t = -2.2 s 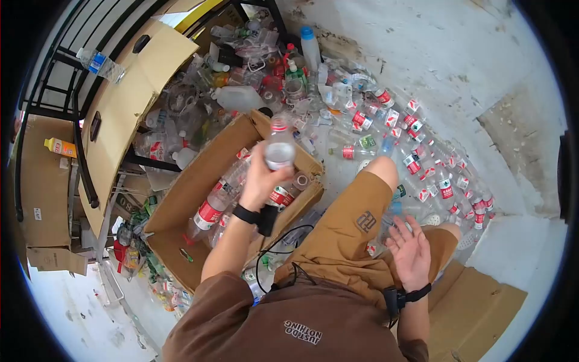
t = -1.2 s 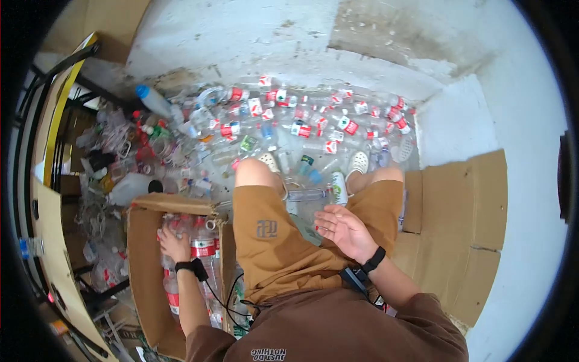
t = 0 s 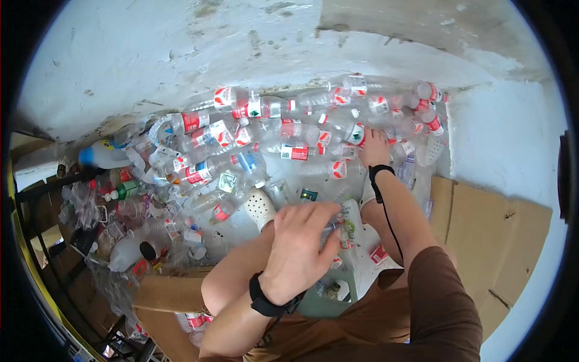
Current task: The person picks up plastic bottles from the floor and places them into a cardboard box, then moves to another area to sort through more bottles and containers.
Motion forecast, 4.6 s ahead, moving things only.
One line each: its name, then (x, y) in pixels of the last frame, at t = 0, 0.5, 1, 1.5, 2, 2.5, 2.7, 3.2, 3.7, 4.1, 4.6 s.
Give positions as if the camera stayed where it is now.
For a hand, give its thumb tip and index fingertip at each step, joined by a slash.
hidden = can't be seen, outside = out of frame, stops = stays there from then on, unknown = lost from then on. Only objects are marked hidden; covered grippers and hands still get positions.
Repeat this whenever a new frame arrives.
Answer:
clear bottle with red and white picture label: (351, 131) (355, 150) outside (189, 349) (204, 335) (214, 332) stops
clear bottle with red and white label: (327, 169) (327, 169) (327, 169) (327, 169) (327, 169) (327, 169) (327, 169) (327, 169) (320, 169) (330, 172) (341, 296)
left hand: (332, 234)/(335, 209) (329, 229)/(323, 200) outside (203, 359)/(187, 357) (221, 345)/(207, 345) (199, 343)/(190, 339) (185, 357)/(175, 348) (300, 259)/(301, 238) (306, 254)/(306, 229) (310, 253)/(311, 231) (323, 320)/(326, 313)
right hand: (363, 150)/(368, 128) (348, 180)/(356, 160) outside (341, 351)/(337, 336) (335, 351)/(333, 337) (345, 337)/(343, 325) (347, 316)/(342, 304) (337, 214)/(336, 208) (328, 174)/(324, 162) (338, 181)/(331, 165) (368, 319)/(361, 318)

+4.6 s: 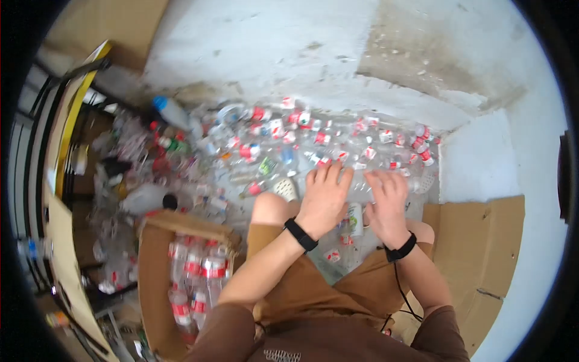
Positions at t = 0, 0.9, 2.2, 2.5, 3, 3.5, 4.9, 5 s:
clear bottle with red and white label: (355, 186) (189, 330) (198, 321) hidden hidden hidden hidden hidden
clear bottle with red cap: (359, 166) (359, 166) (359, 166) (359, 166) (359, 166) (356, 167) (352, 168) (345, 157)
left hand: (342, 204)/(349, 170) (195, 345)/(183, 343) (192, 329)/(186, 328) (171, 278)/(171, 271) (322, 139)/(328, 132) (313, 131)/(314, 125) (311, 131)/(312, 121) (316, 137)/(314, 121)
right hand: (373, 207)/(369, 176) (336, 259)/(331, 242) (342, 262)/(342, 250) (345, 244)/(345, 233) (344, 195)/(345, 189) (360, 172)/(362, 160) (357, 176)/(356, 162) (348, 168)/(349, 149)

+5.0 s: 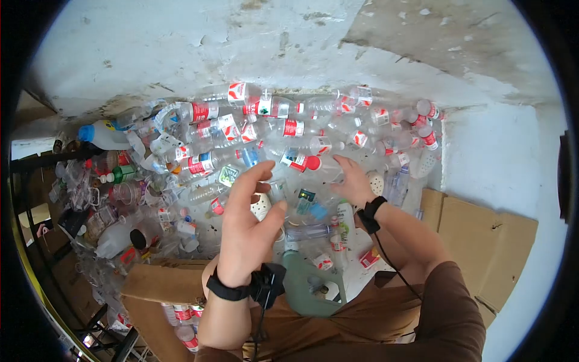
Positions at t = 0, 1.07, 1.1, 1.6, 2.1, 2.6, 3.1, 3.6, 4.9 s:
clear bottle with red cap: (329, 168) (218, 141) (220, 140) (216, 148) outside outside (209, 356) outside hidden
clear bottle with white cap: (316, 145) (312, 145) (312, 146) (329, 168) (345, 279) (327, 290) (330, 294) (276, 355) (186, 348)
left hand: (280, 207)/(271, 170) (257, 203)/(215, 163) (258, 203)/(216, 163) (268, 206)/(227, 164) outside/(143, 343) outside outside/(207, 361) outside/(180, 354) (194, 347)/(183, 354)
right hand: (334, 184)/(335, 156) (325, 140)/(321, 152) (324, 139)/(320, 150) (337, 158)/(333, 164) (373, 280)/(353, 270) (350, 296)/(331, 284) (351, 302)/(333, 290) outside/(279, 353) (308, 326)/(304, 313)

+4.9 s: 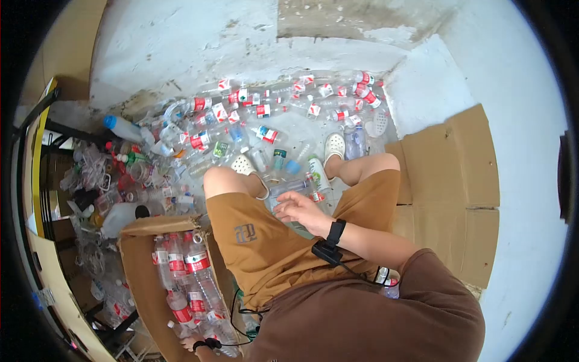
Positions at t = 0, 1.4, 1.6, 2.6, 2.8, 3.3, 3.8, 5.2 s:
uncapped bottle with red and blue label: (265, 133) (265, 133) (264, 133) (277, 91) (276, 89) (250, 86) (256, 84) (149, 275)
uncapped bottle with red and white label: hidden hidden hidden hidden hidden (350, 97) (352, 103) (293, 188)
left hand: (191, 329)/(180, 340) (286, 131)/(287, 114) (281, 127)/(282, 112) (285, 106)/(276, 90) (284, 105)/(276, 91) (266, 96)/(252, 87) (276, 93)/(262, 87) (160, 289)/(146, 288)
right hand: (283, 210)/(278, 200) (272, 144)/(279, 136) (272, 142)/(276, 130) (278, 123)/(286, 106) (281, 124)/(289, 106) (336, 104)/(338, 113) (344, 100)/(346, 110) (316, 198)/(303, 197)

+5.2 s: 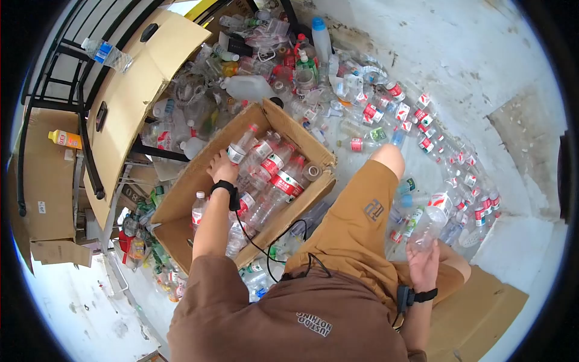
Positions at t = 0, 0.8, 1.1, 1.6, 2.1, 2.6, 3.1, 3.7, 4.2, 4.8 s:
uncapped bottle with red and white label: (432, 220) (418, 200) (364, 171) (263, 144) (268, 147) hidden hidden hidden hidden hidden
uncapped bottle with red and white label: (461, 217) (461, 217) (461, 217) (461, 217) (461, 217) (461, 217) (461, 217) (461, 217) (461, 217) (470, 181)
left hand: (235, 166)/(224, 154) (277, 155)/(268, 135) (356, 220)/(361, 167) (256, 166)/(245, 142) (258, 171)/(252, 147) (347, 147)/(355, 125) (463, 180)/(470, 169) (463, 181)/(470, 176) (461, 182)/(468, 176) (459, 179)/(474, 164)
right hand: (437, 241)/(427, 232) (414, 236)/(416, 215) (360, 227)/(372, 190) (417, 228)/(416, 214) (417, 237)/(417, 225) (425, 237)/(424, 227) (449, 215)/(445, 212) (451, 212)/(454, 213) (452, 211)/(457, 211) (482, 195)/(482, 190)

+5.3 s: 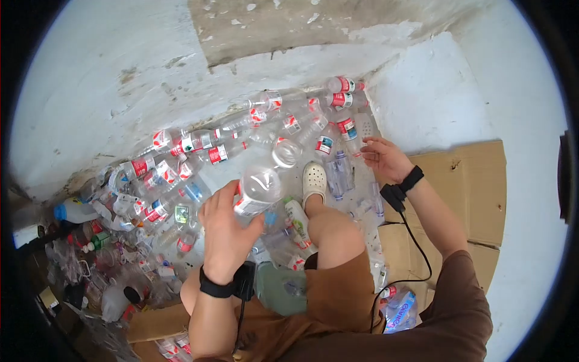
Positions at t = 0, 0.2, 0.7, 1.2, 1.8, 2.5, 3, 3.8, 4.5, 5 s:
uncapped bottle with red and white label: (261, 184) (252, 179) (251, 172) (257, 175) (179, 325) (198, 358) (200, 344) hidden hidden hidden
clear bottle with red and blue label: (347, 129) (347, 129) (346, 128) (356, 135) (389, 222) (389, 232) (403, 234) outside outside outside
left hand: (258, 217)/(239, 184) (254, 216)/(232, 184) (254, 211)/(227, 186) (257, 210)/(237, 179) (203, 342)/(155, 319) (210, 360)/(195, 357) (217, 347)/(202, 344) outside outside outside
right hand: (369, 143)/(364, 140) (358, 152)/(358, 152) (347, 143)/(360, 132) (355, 154)/(367, 144) (378, 244)/(382, 228) (378, 251)/(382, 236) (392, 251)/(394, 234) outside (273, 358)/(251, 355) (284, 351)/(271, 343)

